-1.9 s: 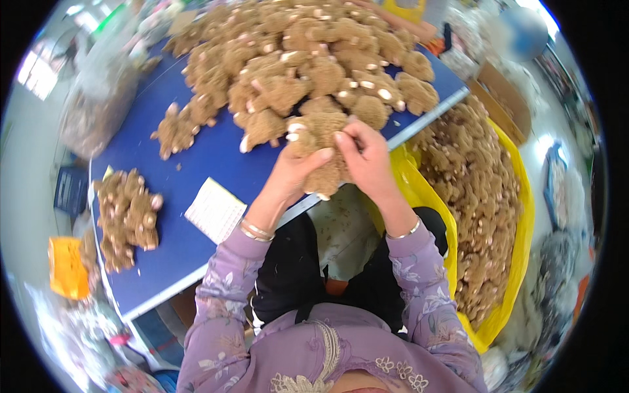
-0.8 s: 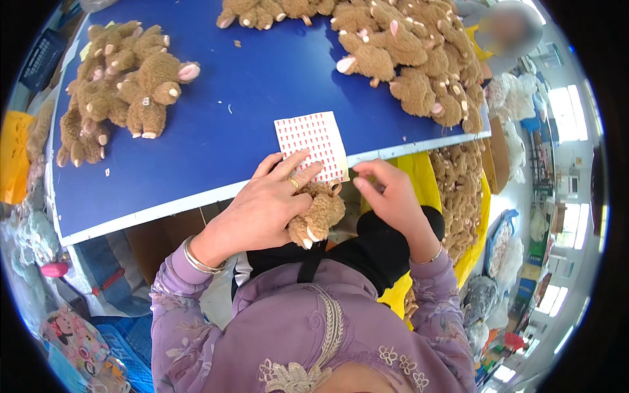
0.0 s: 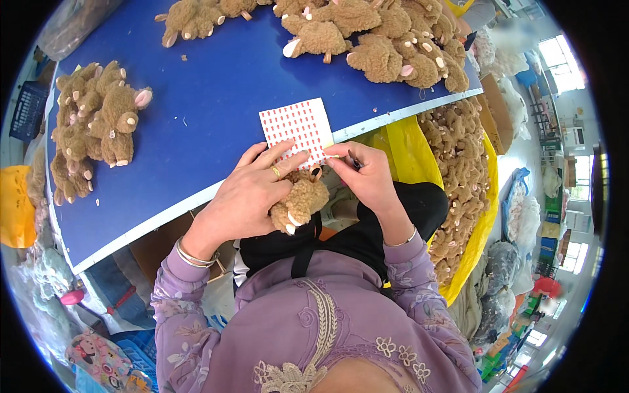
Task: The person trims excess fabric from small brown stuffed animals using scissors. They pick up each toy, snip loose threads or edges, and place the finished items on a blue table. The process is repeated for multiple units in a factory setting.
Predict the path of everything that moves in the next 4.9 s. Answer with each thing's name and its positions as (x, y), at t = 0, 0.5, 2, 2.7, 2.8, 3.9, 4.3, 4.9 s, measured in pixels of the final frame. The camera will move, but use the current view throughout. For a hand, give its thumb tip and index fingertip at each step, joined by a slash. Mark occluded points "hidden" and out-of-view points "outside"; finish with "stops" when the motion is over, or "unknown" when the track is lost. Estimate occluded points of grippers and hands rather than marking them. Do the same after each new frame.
brown plush toy: (300, 200) (301, 186) (345, 147) (340, 140) (341, 140) (86, 116) (205, 98) (294, 92)
thread snips with pink cord: (354, 162) (376, 161) (392, 178) (411, 173) (418, 171) (415, 193) (362, 185) (343, 122)
sheet of red arrow stickers: (297, 133) (293, 127) (288, 115) stops
small red arrow sticker: hidden (349, 160) (349, 178) (341, 155) (342, 155) hidden hidden hidden
left hand: (284, 211)/(279, 199) (288, 194)/(283, 177) (332, 132)/(340, 118) (327, 127)/(336, 114) (327, 127)/(336, 113) (63, 112)/(88, 89) (165, 90)/(197, 71) (269, 98)/(293, 94)
right hand: (332, 163)/(329, 155) (355, 159)/(354, 158) (357, 175)/(356, 179) (383, 159)/(392, 152) (385, 158)/(392, 153) (388, 181)/(378, 203) (319, 175)/(323, 180) (304, 125)/(311, 124)

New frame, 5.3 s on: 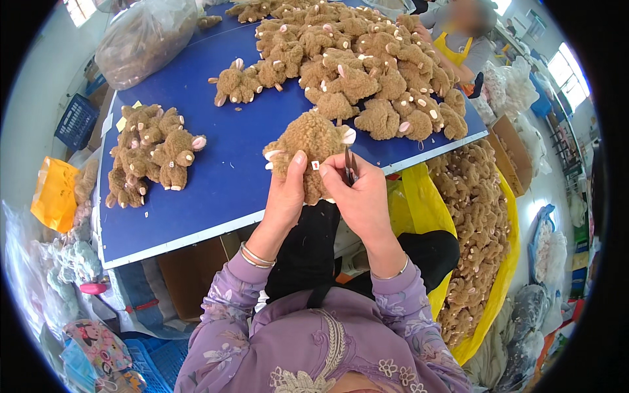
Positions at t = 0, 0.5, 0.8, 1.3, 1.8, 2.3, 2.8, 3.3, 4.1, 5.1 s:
brown plush toy: (310, 152) (309, 151) (312, 154) (314, 156) (312, 158) (260, 141) (295, 148) (298, 146) (292, 149) hidden
thread snips with pink cord: (350, 167) (356, 171) (355, 169) (356, 169) (372, 172) (335, 181) (342, 166) (334, 173) (338, 175) (377, 199)
small red arrow sticker: (316, 165) (324, 168) (324, 169) (323, 170) (323, 171) (276, 151) (310, 157) (307, 159) (303, 162) hidden
left hand: (298, 151)/(304, 138) (300, 150)/(306, 137) (304, 153)/(308, 140) (305, 156)/(310, 144) (294, 152)/(306, 143) (249, 140)/(256, 126) (290, 147)/(295, 137) (300, 150)/(297, 134) (279, 145)/(283, 132) (458, 374)/(470, 362)
right hand: (325, 168)/(325, 171) (331, 173)/(333, 178) (332, 172)/(336, 178) (330, 170)/(342, 178) (352, 168)/(354, 178) (335, 184)/(332, 177) (335, 174)/(341, 159) (326, 174)/(339, 173) (333, 181)/(340, 185) (368, 202)/(374, 203)

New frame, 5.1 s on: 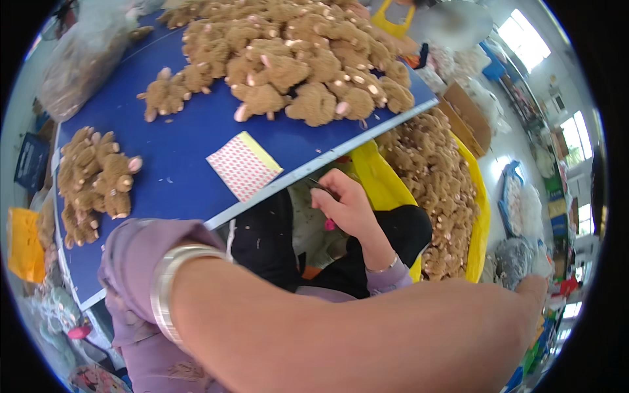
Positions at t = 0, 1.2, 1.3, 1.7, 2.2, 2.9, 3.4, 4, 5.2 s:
brown plush toy: (165, 95) (337, 105) (346, 106) (337, 109) (339, 112) (331, 112) (338, 118) (334, 117) (363, 128)
thread snips with pink cord: (324, 189) (366, 125) (371, 129) (435, 145) (446, 146) (461, 148) (532, 214) hidden (381, 113)
left hand: (437, 375)/(450, 358) (316, 103)/(320, 100) (324, 106)/(329, 106) (318, 99)/(322, 98) (318, 102)/(324, 100) (311, 103)/(314, 98) (320, 106)/(325, 103) (318, 103)/(323, 102) (351, 150)/(350, 145)
right hand: (316, 194)/(322, 194) (353, 120)/(344, 119) (351, 127)/(348, 122) (454, 129)/(438, 145) (534, 236)/(499, 250) (502, 140)/(486, 155) (546, 215)/(511, 242) (535, 214)/(502, 240) (368, 109)/(363, 118)

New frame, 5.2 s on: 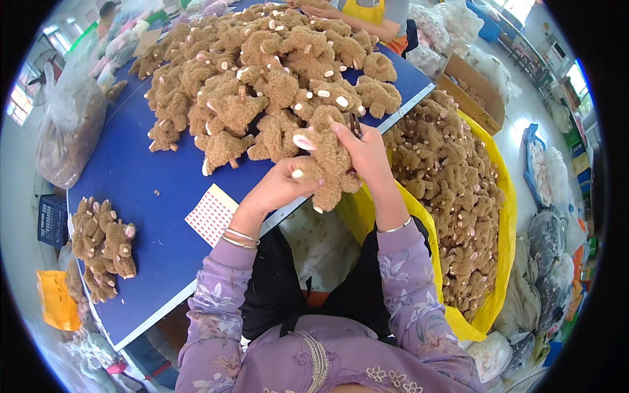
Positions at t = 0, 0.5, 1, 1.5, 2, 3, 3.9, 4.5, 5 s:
brown plush toy: (327, 157) (300, 133) (288, 134) (295, 134) (302, 151) (324, 158) (283, 134) (284, 143) (268, 125)
thread snips with pink cord: (355, 127) (356, 154) (343, 143) (346, 140) (356, 138) (354, 133) (338, 141) (330, 151) (331, 163)
left hand: (324, 181)/(325, 174) (297, 146)/(301, 143) (296, 144)/(298, 137) (303, 148)/(302, 143) (297, 143)/(296, 130) (312, 174)/(319, 157) (259, 132)/(270, 146) (260, 132)/(270, 125) (244, 127)/(254, 120)
right hand: (335, 127)/(336, 137) (357, 119)/(348, 132) (324, 144)/(324, 140) (324, 139)/(324, 133) (332, 132)/(336, 121) (338, 135)/(330, 136) (316, 147)/(318, 135) (308, 161)/(303, 158) (308, 155)/(308, 161)

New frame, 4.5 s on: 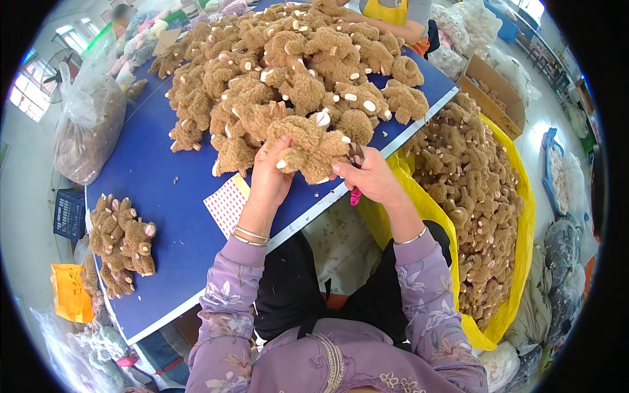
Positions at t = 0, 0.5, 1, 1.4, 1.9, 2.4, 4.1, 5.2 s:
brown plush toy: (310, 147) (293, 128) (304, 132) (314, 140) (318, 146) (316, 149) (325, 162) (342, 151)
thread snips with pink cord: (356, 156) (357, 169) (363, 144) (357, 151) (354, 165) hidden (366, 151) (381, 133)
left hand: (285, 136)/(295, 128) (268, 130)/(278, 122) (304, 146)/(304, 133) (319, 151)/(315, 139) (321, 158)/(322, 153) (314, 156)/(314, 151) (310, 147)/(319, 140) (295, 135)/(305, 139)
right hand: (334, 166)/(328, 163) (334, 160)/(333, 166) (337, 148)/(339, 143) (334, 162)/(344, 154) (340, 168)/(350, 157) (341, 176)/(349, 162) (345, 162)/(348, 157) (357, 138)/(354, 135)

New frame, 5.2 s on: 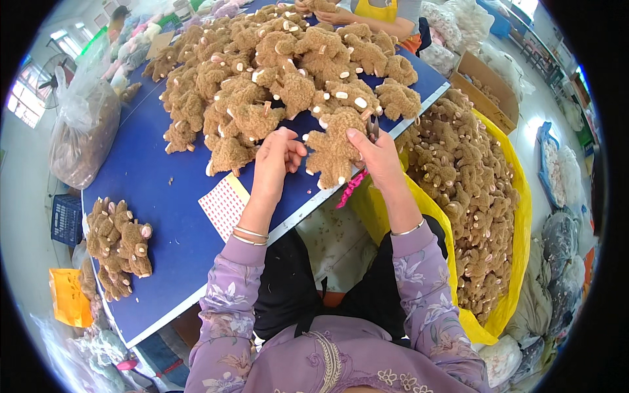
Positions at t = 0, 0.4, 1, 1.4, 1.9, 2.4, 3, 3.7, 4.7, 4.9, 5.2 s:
brown plush toy: (334, 147) (334, 145) (349, 154) (330, 135) (297, 114) (317, 124) (316, 135) (300, 119) (325, 129) (312, 137) (296, 129)
thread snips with pink cord: (372, 129) (379, 128) (394, 125) (392, 119) (357, 134) (353, 129) (353, 140) (345, 140) (349, 144) stops
left hand: (287, 132)/(297, 136) (310, 148)/(308, 147) (333, 181)/(335, 185) (321, 166)/(323, 171) (305, 141)/(313, 144) (326, 159)/(325, 156) (303, 138)/(308, 135) (286, 130)/(294, 126) (273, 124)/(300, 127) (286, 130)/(293, 127) (268, 124)/(278, 119)
right hand: (348, 134)/(346, 131) (359, 132)/(352, 125) (374, 135)/(369, 119) (381, 113)/(370, 112) (339, 134)/(333, 128) (327, 138)/(326, 134) (329, 138)/(322, 129) (326, 141)/(323, 136) (344, 137)/(329, 134) (331, 148)/(330, 153) (332, 148)/(327, 147)

